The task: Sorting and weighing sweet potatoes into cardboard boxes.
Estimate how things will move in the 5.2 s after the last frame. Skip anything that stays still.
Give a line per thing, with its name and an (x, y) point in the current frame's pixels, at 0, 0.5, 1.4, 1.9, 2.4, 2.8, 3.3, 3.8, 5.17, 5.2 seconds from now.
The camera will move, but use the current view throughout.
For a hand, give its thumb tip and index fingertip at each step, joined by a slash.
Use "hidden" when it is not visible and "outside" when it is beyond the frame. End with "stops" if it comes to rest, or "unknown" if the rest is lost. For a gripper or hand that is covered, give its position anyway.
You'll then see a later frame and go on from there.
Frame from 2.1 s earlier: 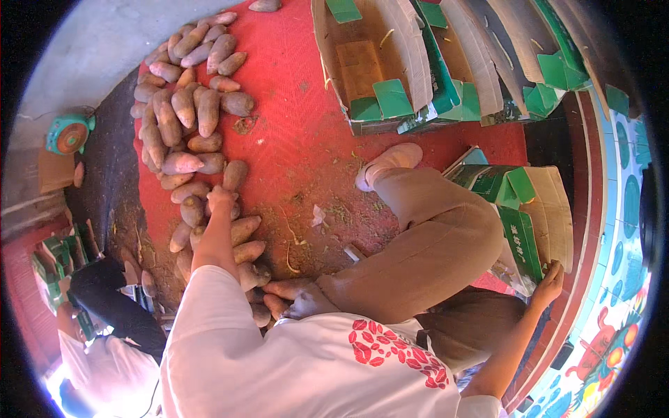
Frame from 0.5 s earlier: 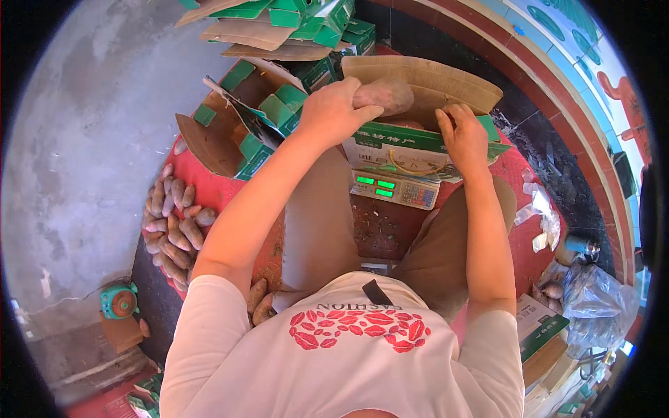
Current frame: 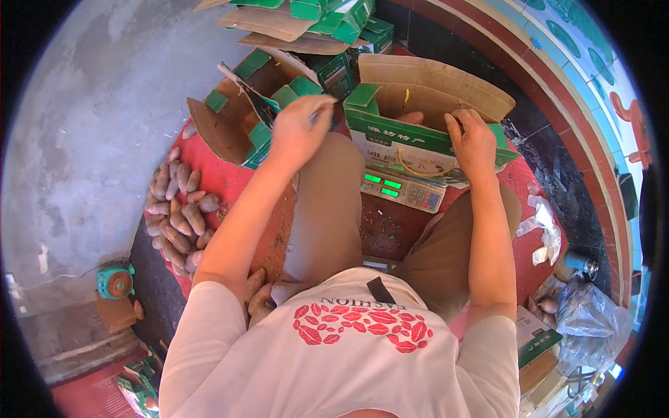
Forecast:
plump brown sweet potato: (210, 203) (210, 203) (210, 203) (209, 203) (219, 208) (211, 205) (239, 223) (234, 236) hidden hidden
left hand: (328, 114)/(330, 102) (230, 228)/(229, 228) (225, 230)/(216, 223) (221, 209)/(217, 195) (232, 218)/(227, 211) (239, 222)/(223, 212) (255, 235)/(241, 236) (245, 248)/(239, 250) (364, 96)/(364, 78) (349, 94)/(349, 78)
right hand: (450, 118)/(457, 120) (457, 115)/(461, 114) (577, 130)/(580, 129) (573, 158)/(579, 160) (575, 158)/(582, 162) (578, 156)/(579, 162) (579, 164)/(581, 167) (549, 147)/(553, 149) (480, 136)/(490, 141) (480, 136)/(490, 141)

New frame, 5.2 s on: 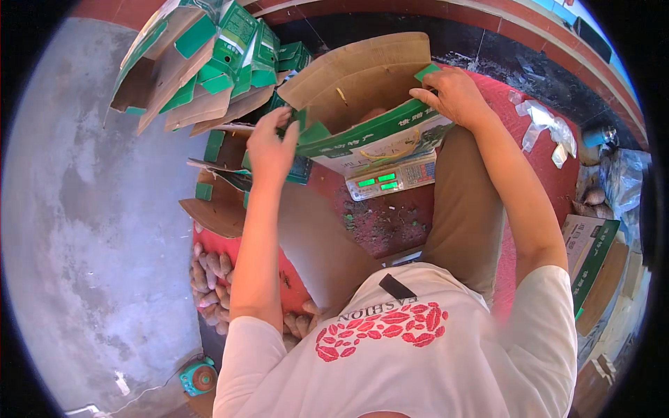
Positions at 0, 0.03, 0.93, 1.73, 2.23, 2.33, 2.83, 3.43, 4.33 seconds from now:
large pink-tipped sweet potato: hidden hidden (326, 302) (323, 306) (312, 296) (307, 299) (236, 266) (337, 170) (417, 82)
left hand: (299, 128)/(290, 114) (286, 135)/(278, 122) (336, 304)/(326, 293) (354, 304)/(348, 296) (326, 298)/(308, 288) (317, 294)/(299, 291) (236, 275)/(226, 270) (299, 201)/(288, 172) (272, 244)/(264, 243)
right hand: (418, 93)/(433, 89) (419, 92)/(433, 89) (438, 61)/(445, 61) (452, 59)/(461, 59) (451, 60)/(459, 61) (446, 60)/(452, 60) (441, 66)/(446, 65) (376, 162)/(359, 121) (422, 78)/(419, 62)

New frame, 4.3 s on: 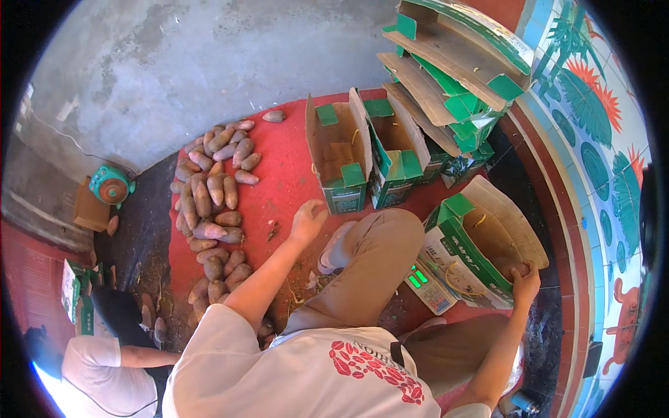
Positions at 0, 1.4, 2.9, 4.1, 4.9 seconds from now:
left hand: (327, 212)/(322, 203) (273, 311)/(270, 298) (286, 297)/(273, 275) (291, 304)/(279, 281) (291, 303)/(279, 282)
right hand: (519, 271)/(528, 263) (535, 267)/(536, 268) (536, 271)/(536, 271) (531, 266)/(530, 268) (528, 266)/(527, 270)

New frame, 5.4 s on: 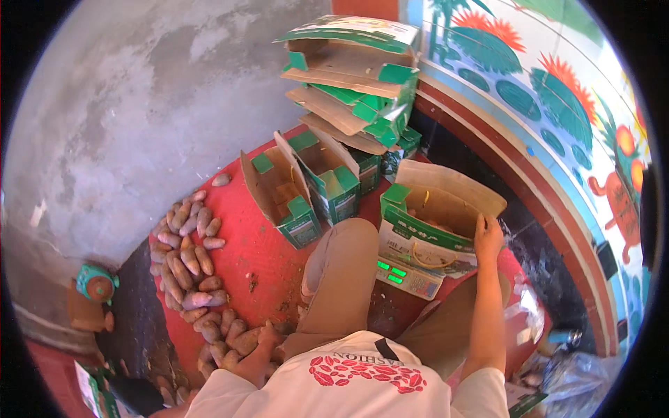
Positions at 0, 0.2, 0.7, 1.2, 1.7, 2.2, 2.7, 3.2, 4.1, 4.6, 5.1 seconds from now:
long pink-tipped sweet potato: (281, 328) (275, 323) (240, 226) (397, 184) (427, 202) (291, 182) (226, 302) (235, 326) hidden hidden hidden
green cardboard box: (439, 217) (436, 218) (443, 219) (447, 217) (451, 214) (442, 215) (435, 219) (435, 219) (453, 228) (475, 244) (513, 342)
left hand: (290, 337)/(270, 323) (278, 328)/(260, 315) (241, 246)/(216, 228) (384, 202)/(375, 163) (417, 215)/(422, 186) (282, 202)/(260, 180) (231, 315)/(215, 299) (236, 330)/(231, 323) (397, 227)/(408, 213) (417, 231)/(417, 227) (490, 310)/(489, 311)
right hand: (484, 217)/(486, 219) (485, 216)/(486, 219) (465, 237)/(468, 238) (463, 263)/(465, 261) (464, 258)/(467, 256) (464, 245)/(468, 241) (487, 228)/(491, 224) (502, 226)/(505, 224) (469, 192)/(470, 191) (492, 220)/(490, 219) (521, 374)/(520, 377)

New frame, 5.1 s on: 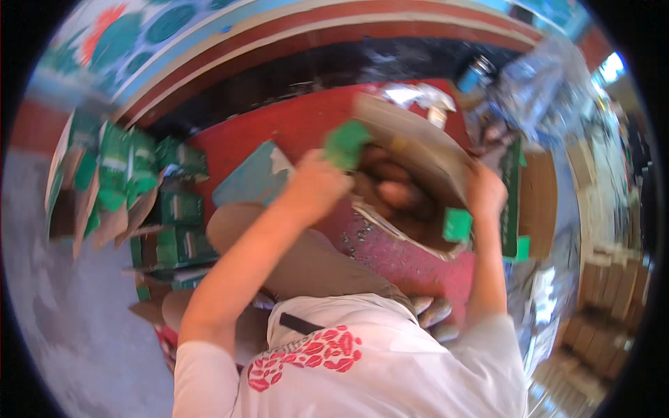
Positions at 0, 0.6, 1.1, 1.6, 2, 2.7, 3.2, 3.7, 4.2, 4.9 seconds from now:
green cardboard box: (406, 176) (426, 221) (371, 198) stops
green cardboard box: (75, 178) (75, 178) (75, 178) (76, 181) (51, 253) outside outside stops
green cardboard box: (113, 178) (113, 178) (113, 178) (99, 213) (75, 297) outside outside outside outside outside
left hand: (340, 186)/(339, 189) (154, 213)/(145, 208) (92, 212)/(103, 210) (80, 211)/(81, 206) (55, 304)/(55, 299) outside outside outside outside/(271, 416) (179, 325)/(172, 326)
right hand: (471, 172)/(475, 172) (433, 137)/(436, 130) (215, 188)/(216, 184) (219, 190)/(222, 188) (223, 184)/(225, 182) (239, 165)/(242, 159) (234, 175)/(236, 170) (237, 175)/(239, 171) unknown

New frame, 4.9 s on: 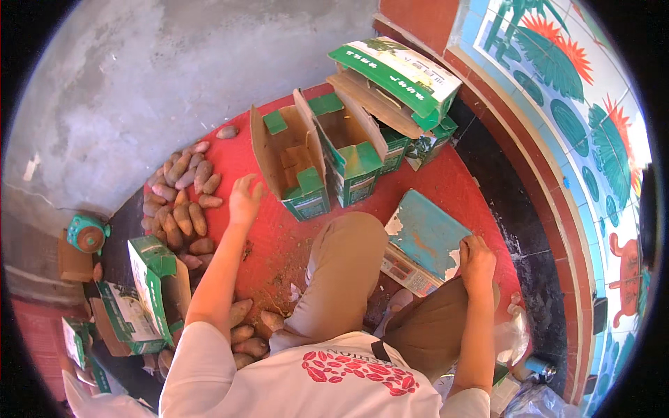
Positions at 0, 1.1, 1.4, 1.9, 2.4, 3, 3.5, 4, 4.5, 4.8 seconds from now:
green cardboard box: (160, 284) (160, 284) (160, 284) (160, 284) (160, 284) (137, 284) (156, 260) stops
green cardboard box: (395, 84) (395, 84) (395, 84) (395, 80) (451, 86) (512, 194) (475, 224) (447, 236) (448, 240) (443, 240)
green cardboard box: (292, 157) (293, 159) (297, 157) (297, 152) (294, 155) (294, 155) (294, 155) (294, 155) (308, 155) (307, 148)
left hand: (260, 188)/(253, 177) (271, 178)/(269, 179) (282, 173)/(285, 172) (296, 182)/(289, 182) (203, 253)/(193, 240) (140, 292)/(124, 302) (162, 271)/(164, 276) (234, 206)/(230, 201) (294, 174)/(293, 170) (283, 167)/(286, 158)
right hand: (466, 244)/(469, 244) (467, 245)/(468, 244) (451, 205)/(455, 201) (431, 113)/(430, 96) (521, 106)/(523, 98) (583, 233)/(588, 224) (547, 245)/(551, 240) (513, 246)/(513, 246) (510, 263)/(516, 255) (507, 265)/(508, 259)

